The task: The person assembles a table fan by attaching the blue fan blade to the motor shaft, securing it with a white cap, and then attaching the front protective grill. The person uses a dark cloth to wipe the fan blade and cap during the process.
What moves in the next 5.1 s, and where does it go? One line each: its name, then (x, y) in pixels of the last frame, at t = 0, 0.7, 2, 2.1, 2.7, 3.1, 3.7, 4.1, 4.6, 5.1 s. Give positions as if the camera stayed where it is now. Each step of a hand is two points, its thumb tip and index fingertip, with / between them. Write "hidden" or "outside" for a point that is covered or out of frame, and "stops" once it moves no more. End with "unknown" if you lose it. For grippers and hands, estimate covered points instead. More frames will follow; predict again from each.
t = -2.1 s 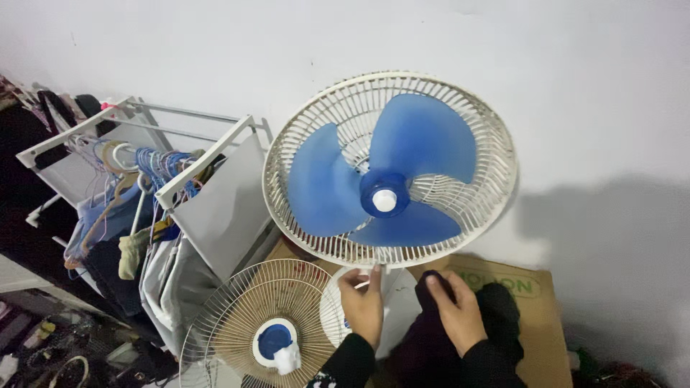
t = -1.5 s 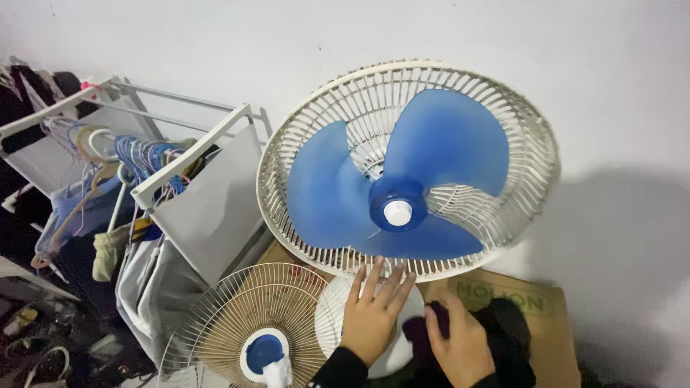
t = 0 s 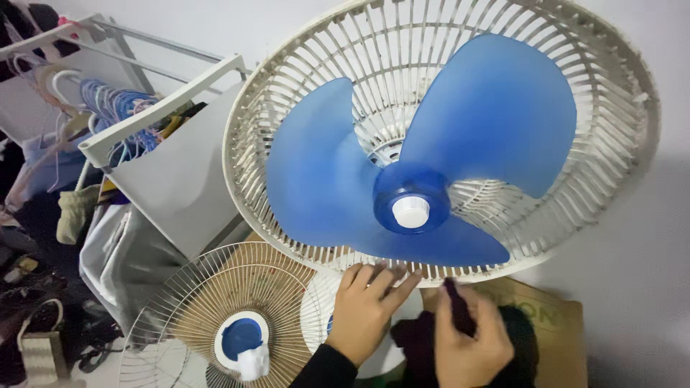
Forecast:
dark maroon cloth: (426, 332) (434, 327) (436, 324) (442, 319) (443, 326) (442, 325) (421, 328) (430, 326) (472, 318) (477, 322)
left hand: (393, 299)/(418, 270) (392, 296)/(415, 273) (388, 293)/(410, 271) (386, 291)/(409, 269) (388, 299)/(409, 278) (387, 298)/(409, 277) (386, 297)/(409, 277) (387, 298)/(409, 277) (384, 295)/(406, 276) (382, 297)/(403, 280)
right hand: (444, 291)/(463, 287) (447, 302)/(449, 278) (458, 303)/(447, 277) (467, 297)/(457, 274) (464, 309)/(455, 285) (457, 299)/(459, 281) (437, 308)/(433, 287) (442, 300)/(441, 287) (494, 290)/(493, 275) (501, 287)/(503, 280)

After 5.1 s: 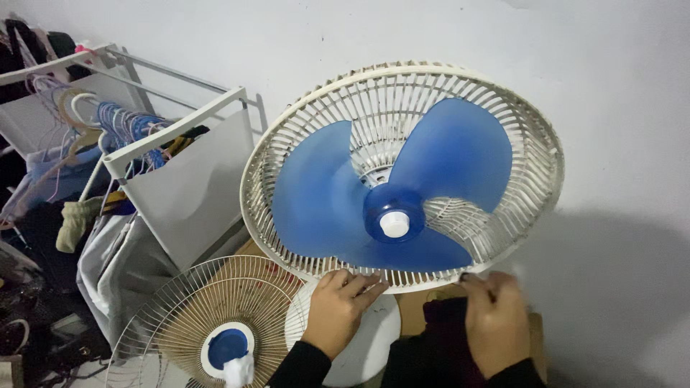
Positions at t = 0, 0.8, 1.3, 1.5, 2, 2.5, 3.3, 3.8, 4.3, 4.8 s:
dark maroon cloth: (447, 321) (428, 328) (413, 335) (417, 326) (410, 332) (447, 332) (449, 325) (448, 325) (450, 324) (438, 328)
left hand: (366, 300)/(383, 283) (362, 301)/(382, 284) (362, 299)/(382, 284) (362, 300)/(383, 284) (365, 305)/(383, 286) (366, 302)/(386, 285) (411, 303)/(426, 277) (413, 301)/(426, 275) (413, 301)/(426, 276) (411, 314)/(426, 278)
right hand: (466, 289)/(468, 283) (436, 302)/(442, 288) (426, 309)/(434, 295) (423, 303)/(435, 288) (419, 308)/(420, 294) (472, 299)/(465, 280) (463, 292)/(460, 273) (469, 305)/(458, 279) (470, 289)/(462, 267) (459, 299)/(450, 276)

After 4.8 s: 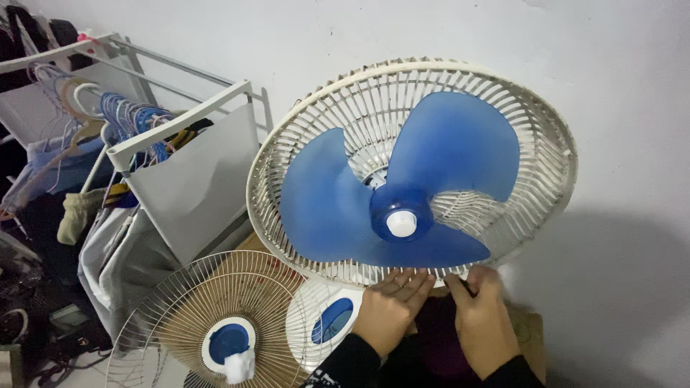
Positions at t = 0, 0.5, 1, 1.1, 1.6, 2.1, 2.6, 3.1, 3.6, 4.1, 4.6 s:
dark maroon cloth: (440, 327) (467, 315) (426, 336) (425, 334) (376, 341) (373, 331) (377, 344) (340, 347) (324, 343) (324, 351) (330, 357)
left hand: (413, 312)/(428, 276) (412, 293)/(426, 274) (410, 309)/(425, 279) (395, 337)/(408, 302) (317, 288)/(287, 264) (320, 281)/(274, 251) (315, 279)/(271, 247) (314, 279)/(271, 246) (313, 283)/(274, 246) stops
right hand: (461, 297)/(452, 275) (494, 287)/(484, 264) (435, 309)/(431, 292) (443, 301)/(442, 287) (391, 309)/(400, 289) (400, 299)/(401, 281) (406, 302)/(402, 286) (364, 302)/(359, 286) (339, 299)/(336, 284) (342, 299)/(336, 283) (349, 306)/(342, 291)

